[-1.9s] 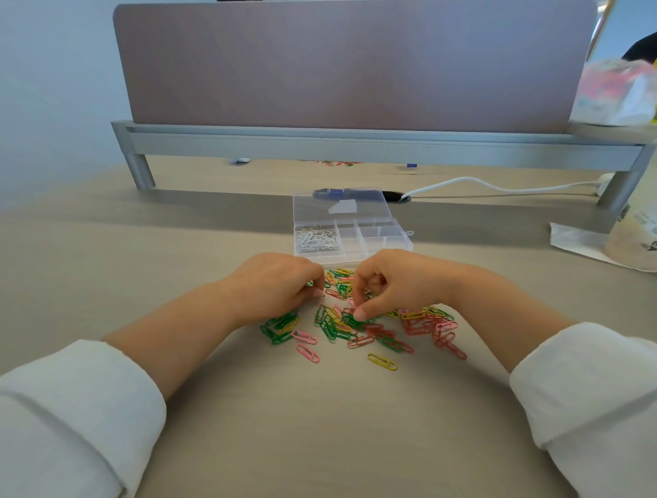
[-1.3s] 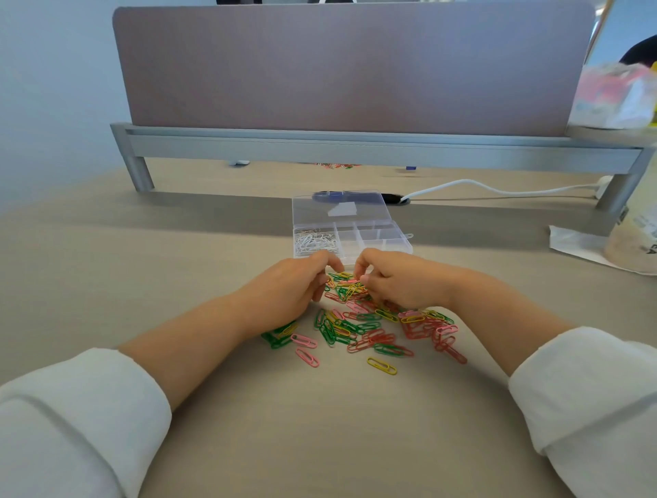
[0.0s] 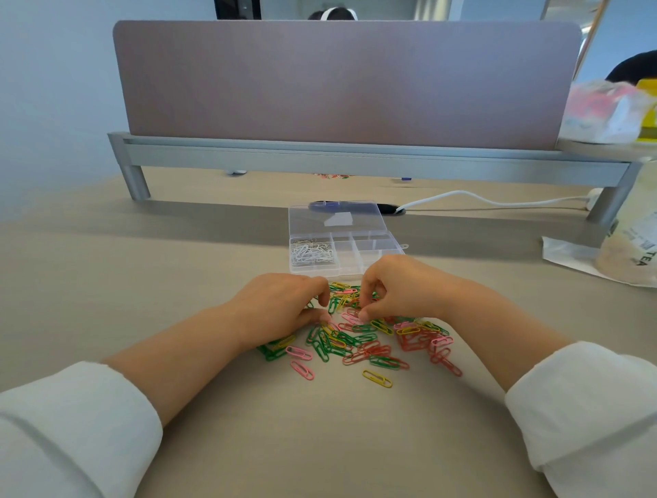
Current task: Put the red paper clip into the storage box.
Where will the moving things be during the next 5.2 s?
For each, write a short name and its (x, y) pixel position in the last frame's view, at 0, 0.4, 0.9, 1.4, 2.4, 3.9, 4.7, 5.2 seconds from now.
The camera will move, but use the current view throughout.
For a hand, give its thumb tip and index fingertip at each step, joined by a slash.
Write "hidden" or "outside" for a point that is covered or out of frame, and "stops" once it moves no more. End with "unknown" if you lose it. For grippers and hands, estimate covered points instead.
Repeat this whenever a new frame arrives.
bunch of red paper clips: hidden hidden (357, 283) (366, 274) hidden (379, 315) (377, 307) (377, 309)
left hand: (337, 305)/(330, 288) (332, 306)/(317, 302) (315, 280)/(332, 275) (349, 276)/(344, 281) (338, 273)/(347, 266) (351, 326)/(353, 322) (339, 301)/(328, 312) (339, 297)/(329, 295)
right hand: (353, 314)/(360, 308) (359, 304)/(361, 307) (356, 285)/(361, 299) (368, 278)/(372, 289) (390, 278)/(390, 283) (377, 317)/(378, 316) (374, 306)/(374, 305) (376, 290)/(369, 306)

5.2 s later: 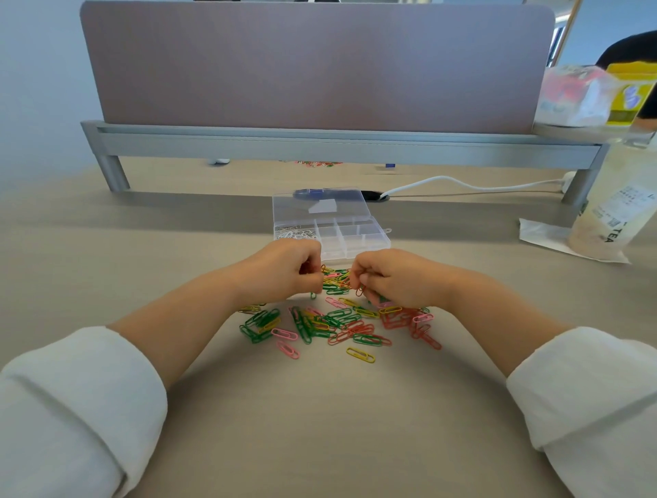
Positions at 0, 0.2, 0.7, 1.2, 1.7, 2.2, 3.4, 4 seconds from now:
bunch of red paper clips: (360, 291) hidden hidden hidden (364, 301) (372, 293) (354, 289) (375, 298)
left hand: (323, 280)/(313, 278) (322, 276)/(331, 266) (334, 274)/(327, 299) (325, 318)/(325, 317) (303, 307)/(315, 305) (315, 314)/(319, 311) (317, 321)/(311, 318) (336, 332)/(344, 323)
right hand: (359, 272)/(352, 288) (355, 271)/(349, 289) (367, 274)/(378, 288) (349, 286)/(340, 303) (347, 317)/(355, 315) (349, 315)/(353, 313) (349, 285)/(352, 305) (355, 325)/(358, 318)

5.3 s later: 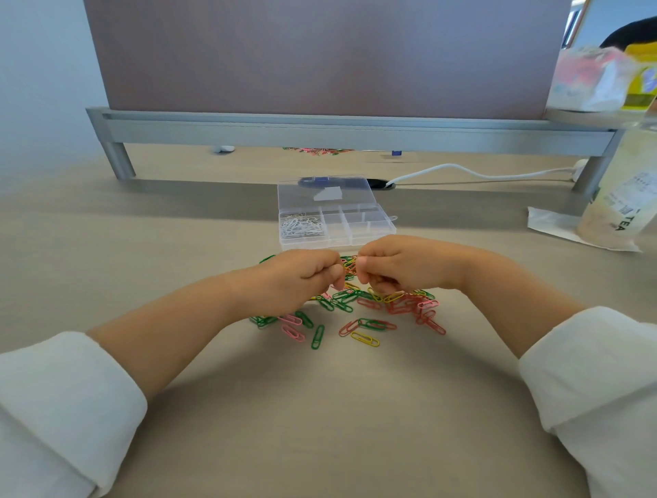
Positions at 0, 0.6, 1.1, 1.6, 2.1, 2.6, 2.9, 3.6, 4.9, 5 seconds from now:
bunch of red paper clips: hidden (379, 283) (399, 286) (420, 288) (441, 291) (427, 293) (423, 296) (412, 289) (426, 284) (430, 281)
left hand: (340, 268)/(343, 290) (364, 319)/(350, 317) (349, 283)/(337, 290) (390, 269)/(392, 292) (394, 282)/(395, 300) (393, 297)/(386, 298) (399, 262)/(387, 275) (375, 254)/(393, 265) (390, 299)/(383, 288) (387, 299)/(381, 291)
right hand: (357, 263)/(366, 284) (359, 311)/(367, 301) (363, 267)/(370, 274) (412, 257)/(431, 277) (417, 324)/(418, 312) (405, 312)/(414, 305) (406, 309)/(413, 307) (416, 273)/(404, 289) (401, 294)/(422, 296) (403, 295)/(418, 294)

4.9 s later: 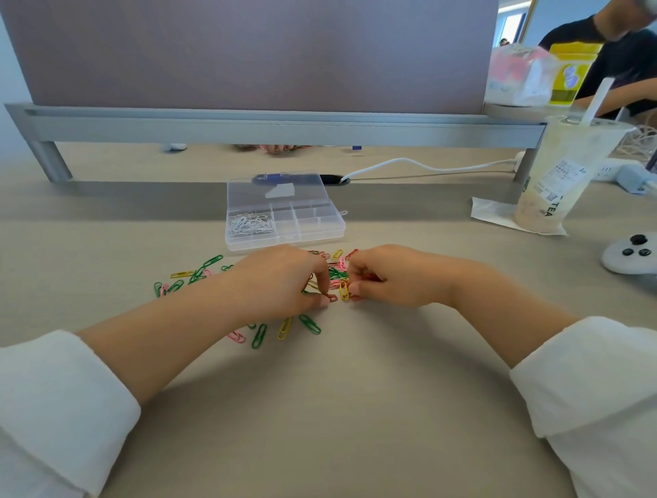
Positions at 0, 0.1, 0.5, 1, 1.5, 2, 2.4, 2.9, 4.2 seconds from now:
bunch of red paper clips: (368, 276) (371, 273) (375, 273) (358, 263) (351, 258) (368, 275) (372, 271) (376, 267) (364, 258)
small bunch of red paper clips: (324, 295) (326, 297) (325, 279) (324, 256) (327, 253) (324, 257) hidden hidden hidden
left hand: (334, 293)/(329, 282) (332, 293)/(327, 286) (334, 269)/(321, 275) (326, 259)/(319, 267) (322, 258)/(335, 263) (314, 253)/(310, 276) (313, 245)/(330, 258) (342, 278)/(339, 273) (322, 258)/(327, 243)
right hand: (346, 287)/(363, 288) (348, 288)/(360, 286) (352, 296)/(351, 290) (355, 275)/(361, 279) (343, 263)/(361, 280) (349, 283)/(359, 287) (365, 253)/(348, 263) (350, 291)/(351, 285) (355, 258)/(335, 264)

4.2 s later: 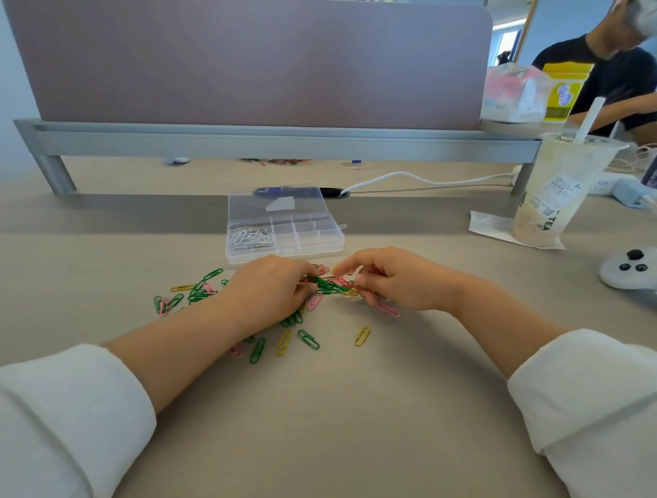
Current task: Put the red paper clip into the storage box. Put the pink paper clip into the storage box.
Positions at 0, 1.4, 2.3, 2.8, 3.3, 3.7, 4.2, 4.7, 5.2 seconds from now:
bunch of red paper clips: (362, 272) hidden hidden (359, 249) (353, 274) (354, 267) (349, 260) stops
left hand: (322, 271)/(327, 256) (295, 277)/(314, 279) (301, 271)/(287, 279) (325, 260)/(306, 288) (317, 284)/(322, 295) (314, 297)/(305, 297) (303, 250)/(317, 244) (305, 205)/(287, 247) (304, 224)/(307, 249)
right hand: (354, 272)/(334, 278) (356, 254)/(352, 280) (365, 262)/(344, 278) (358, 239)/(360, 272) (349, 271)/(349, 270) (352, 258)/(357, 262) (354, 252)/(334, 255) (348, 242)/(350, 248) (322, 272)/(330, 271)

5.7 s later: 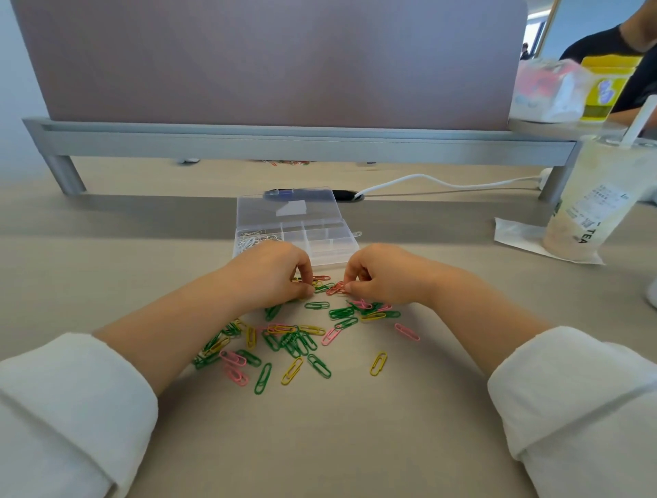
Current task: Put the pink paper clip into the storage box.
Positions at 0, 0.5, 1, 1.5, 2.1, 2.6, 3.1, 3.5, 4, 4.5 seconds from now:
clear plastic storage box: (295, 232) (295, 232) (295, 232) (295, 232) (295, 232) (292, 231) (312, 246) stops
bunch of red paper clips: (358, 277) hidden hidden hidden (337, 263) (340, 253) (346, 235) (330, 245) (311, 275) (286, 261)
small bunch of red paper clips: hidden (313, 270) hidden hidden hidden hidden hidden hidden (250, 275) (233, 287)
left hand: (319, 284)/(312, 277) (317, 260)/(309, 269) (303, 235)/(308, 255) (315, 260)/(328, 257) (321, 267)/(310, 268) (286, 247)/(303, 240) (318, 274)/(335, 264) (269, 272)/(286, 276) (284, 278)/(273, 282) (262, 300)/(280, 287)
right hand: (343, 283)/(342, 287) (351, 262)/(332, 272) (334, 246)/(364, 278) (328, 286)/(326, 283) (339, 255)/(342, 261) (347, 250)/(343, 253) (357, 230)/(348, 231) (337, 235)/(332, 242) (303, 265)/(304, 271) (266, 221)/(267, 250)

